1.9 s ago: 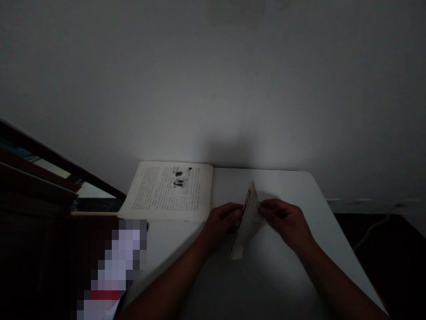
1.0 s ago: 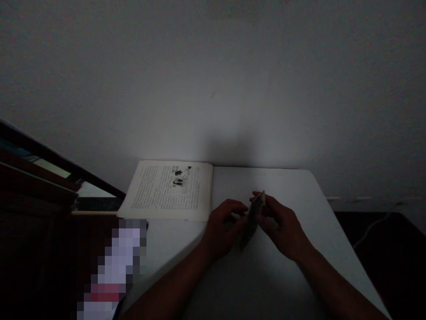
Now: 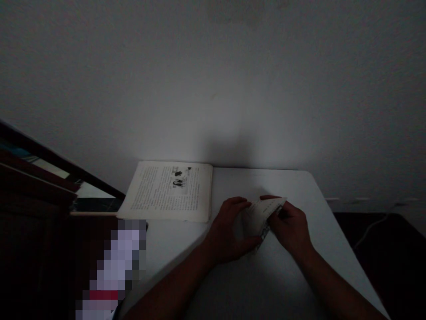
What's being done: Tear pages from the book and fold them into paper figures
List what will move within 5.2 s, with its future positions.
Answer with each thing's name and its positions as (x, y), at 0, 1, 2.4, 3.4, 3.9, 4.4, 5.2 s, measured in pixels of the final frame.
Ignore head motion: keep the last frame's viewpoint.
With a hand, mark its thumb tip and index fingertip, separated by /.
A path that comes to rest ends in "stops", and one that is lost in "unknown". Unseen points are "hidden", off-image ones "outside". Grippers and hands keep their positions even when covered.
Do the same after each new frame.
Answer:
folded book page: (262, 220) (266, 228) (260, 220) (255, 215) (256, 207) (250, 208) (249, 217)
left hand: (258, 243)/(253, 206) (261, 287)/(258, 206) (261, 268)/(248, 200) (261, 259)/(249, 199) (255, 241)/(249, 200) (251, 236)/(247, 196) (256, 241)/(250, 205)
right hand: (266, 209)/(261, 199) (271, 202)/(267, 194) (265, 206)/(263, 200) (263, 214)/(264, 199) (262, 213)/(260, 205) (255, 225)/(249, 217) (256, 232)/(251, 217)

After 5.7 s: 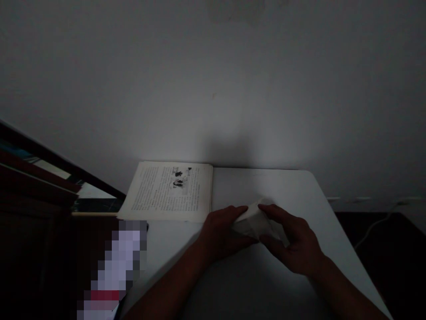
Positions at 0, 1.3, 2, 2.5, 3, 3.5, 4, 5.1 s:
folded book page: (254, 223) (242, 215) (237, 211) (238, 211) (246, 232) (257, 245) (254, 251) (251, 260)
left hand: (257, 243)/(249, 209) (253, 226)/(239, 207) (241, 215)/(239, 205) (241, 215)/(242, 207) (239, 212)/(236, 204) (248, 222)/(250, 224) (247, 223)/(250, 229) (249, 228)/(247, 237)
right hand: (263, 236)/(261, 207) (260, 220)/(266, 202) (258, 223)/(256, 210) (260, 221)/(256, 215) (263, 222)/(260, 216) (258, 221)/(257, 219) (254, 226)/(254, 227) (252, 231)/(254, 234)

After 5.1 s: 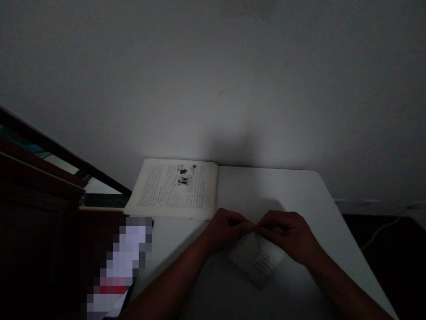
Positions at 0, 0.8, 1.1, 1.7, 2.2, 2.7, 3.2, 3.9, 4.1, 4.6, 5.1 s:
folded book page: (256, 258) (262, 256) (262, 258) (260, 271) (262, 270) (257, 262) (258, 239) (253, 227) (253, 227) (250, 226) (253, 230)
left hand: (255, 227)/(252, 236) (256, 233)/(256, 221) (258, 235)/(252, 221) (259, 244)/(255, 223) (261, 245)/(255, 223) (261, 239)/(251, 223) (258, 234)/(245, 207) (258, 223)/(251, 211) (258, 222)/(251, 211) (254, 222)/(247, 211) (257, 224)/(251, 215)
right hand: (257, 230)/(259, 233) (261, 222)/(255, 223) (259, 226)/(256, 232) (260, 237)/(253, 231) (260, 235)/(258, 235) (257, 231)/(255, 232) (267, 213)/(267, 222) (270, 210)/(270, 216) (270, 209)/(269, 213) (274, 207)/(265, 208) (268, 211)/(267, 219)

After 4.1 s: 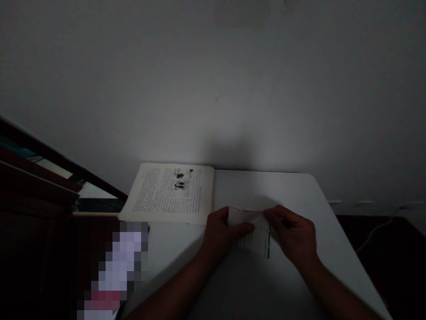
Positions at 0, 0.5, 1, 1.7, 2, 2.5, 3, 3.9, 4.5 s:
folded book page: (250, 231) (246, 230) (249, 234) (249, 238) (254, 240) (253, 239) (255, 242) (256, 236) (261, 228)
left hand: (254, 226)/(247, 215) (250, 226)/(243, 215) (253, 228)/(248, 219) (250, 223)/(246, 226) (250, 225)/(253, 225) (251, 225)/(253, 225) (250, 225)/(252, 228) (245, 220)/(233, 238) (247, 222)/(233, 236)
right hand: (266, 212)/(264, 217) (269, 211)/(260, 212) (263, 215)/(263, 223) (261, 218)/(260, 225) (259, 217)/(260, 225) (257, 219)/(258, 226) (257, 218)/(256, 224) (264, 212)/(263, 216) (267, 207)/(266, 210)

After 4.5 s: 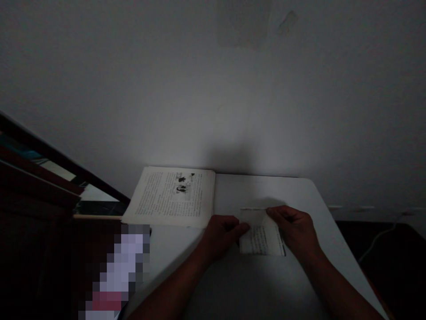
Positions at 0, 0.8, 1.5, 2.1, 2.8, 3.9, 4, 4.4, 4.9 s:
folded book page: (261, 232) (258, 229) (256, 226) (257, 226) (256, 227) (254, 221) stops
left hand: (248, 226)/(233, 240) (243, 218)/(240, 233) (242, 214)/(241, 224) (242, 214)/(240, 225) (242, 216)/(238, 227) (240, 210)/(236, 222) stops

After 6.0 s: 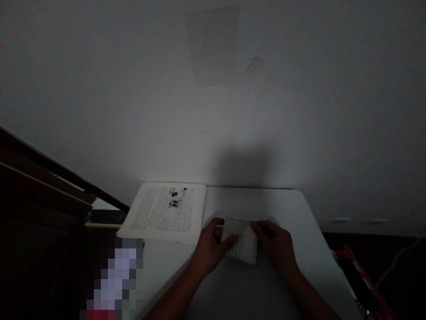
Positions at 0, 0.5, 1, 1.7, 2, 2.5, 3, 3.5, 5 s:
folded book page: (240, 241) (238, 242) (237, 240) (236, 241) (236, 239) (236, 240) (234, 242) (226, 246) (229, 254)
left hand: (237, 236)/(230, 227) (235, 237)/(225, 224) (232, 235)/(222, 222) (231, 235)/(221, 220) (232, 236)/(220, 219) (233, 245)/(219, 217) (228, 246)/(218, 219) (227, 243)/(217, 221) (231, 245)/(232, 243)
right hand: (254, 224)/(251, 227) (252, 225)/(249, 227) (251, 223)/(248, 226) (250, 223)/(247, 227) (249, 223)/(246, 226) (249, 222)/(246, 225) (247, 224)/(245, 225) (239, 234)/(237, 229) (241, 238)/(235, 233)

